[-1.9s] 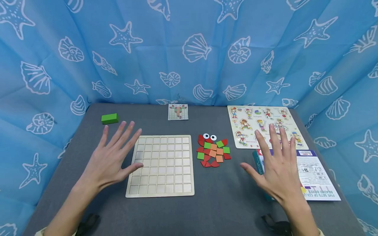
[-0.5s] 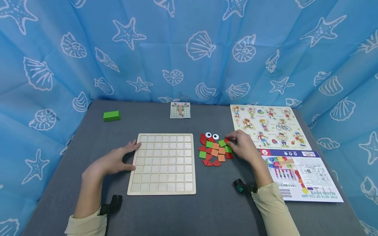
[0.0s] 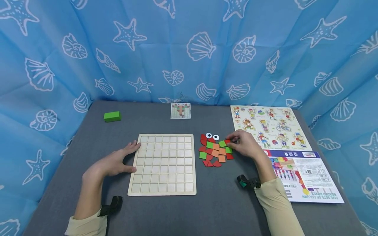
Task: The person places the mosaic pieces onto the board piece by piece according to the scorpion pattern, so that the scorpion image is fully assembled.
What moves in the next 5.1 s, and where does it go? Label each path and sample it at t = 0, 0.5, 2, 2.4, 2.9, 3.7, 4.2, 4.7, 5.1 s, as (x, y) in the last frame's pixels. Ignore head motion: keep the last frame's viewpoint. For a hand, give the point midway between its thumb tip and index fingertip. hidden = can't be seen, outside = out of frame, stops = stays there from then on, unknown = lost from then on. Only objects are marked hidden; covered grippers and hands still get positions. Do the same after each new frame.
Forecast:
red quarter-circle tile: (228, 141) (229, 141) (188, 144) stops
green square tile: (222, 144) (222, 144) (222, 144) (222, 144) (222, 143) (222, 142) (221, 140) (202, 142) (184, 145)
right hand: (230, 142) (231, 142) (189, 145) (190, 145) (199, 144) (223, 144) (225, 140) (207, 143) (189, 146)

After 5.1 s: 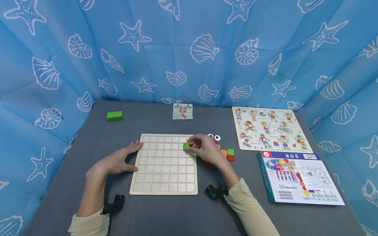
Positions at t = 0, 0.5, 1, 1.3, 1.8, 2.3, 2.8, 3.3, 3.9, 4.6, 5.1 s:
red quarter-circle tile: hidden hidden hidden hidden (205, 138) (205, 136) (198, 136) (184, 138) stops
right hand: (191, 147) (187, 147) (191, 146) (202, 141) (209, 138) (207, 138) (200, 137) (188, 138) (184, 139) (194, 137) (212, 134)

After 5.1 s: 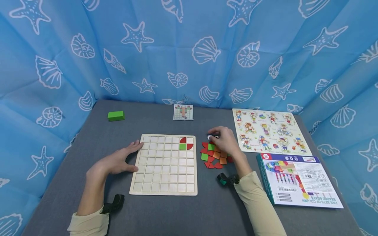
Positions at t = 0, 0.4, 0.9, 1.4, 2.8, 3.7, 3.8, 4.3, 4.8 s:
round white eye tile: (210, 137) (210, 137) (205, 135) (196, 138) (175, 140) stops
right hand: (212, 135) (213, 137) (210, 135) (198, 137) (179, 140) (196, 140) (201, 141) (219, 142) (218, 142)

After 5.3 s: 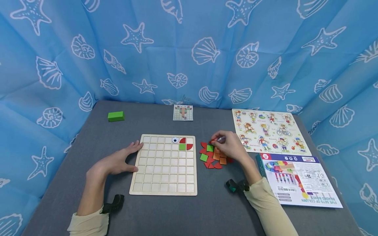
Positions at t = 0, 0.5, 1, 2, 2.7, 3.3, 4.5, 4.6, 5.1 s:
red quarter-circle tile: (213, 141) (201, 144) (183, 144) (175, 147) stops
orange square tile: (217, 151) (217, 151) (217, 151) (217, 151) (217, 151) (217, 151) (204, 145) (200, 145) (174, 147)
right hand: (215, 142) (204, 145) (186, 146) (178, 148) (195, 148) (221, 150) (208, 146) (203, 146) (178, 147)

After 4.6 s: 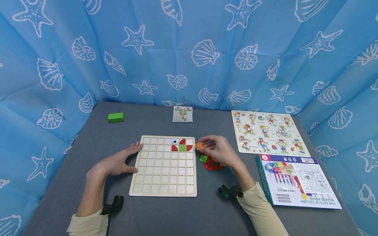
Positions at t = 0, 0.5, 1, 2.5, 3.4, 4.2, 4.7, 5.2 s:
orange square tile: (200, 146) (174, 148) (168, 147) stops
red quarter-circle tile: (204, 146) (204, 146) (204, 146) (203, 145) (193, 144) (163, 146) (160, 148) (160, 148)
right hand: (203, 147) (178, 148) (171, 148) (207, 146) (197, 143) (165, 148) (163, 148) (167, 148)

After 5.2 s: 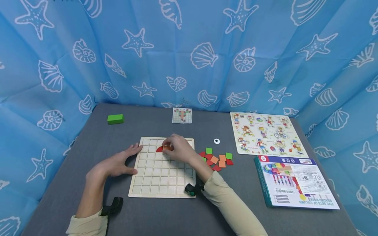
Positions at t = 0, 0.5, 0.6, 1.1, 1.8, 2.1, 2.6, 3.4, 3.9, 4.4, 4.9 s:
green square tile: (209, 151) (208, 151) (208, 151) (208, 151) (209, 150) (205, 146) (186, 148) (153, 149) stops
right hand: (166, 149) (187, 151) (192, 151) (210, 150) (211, 148) (209, 146) (190, 148) (157, 149) (156, 150) (167, 152) (198, 153)

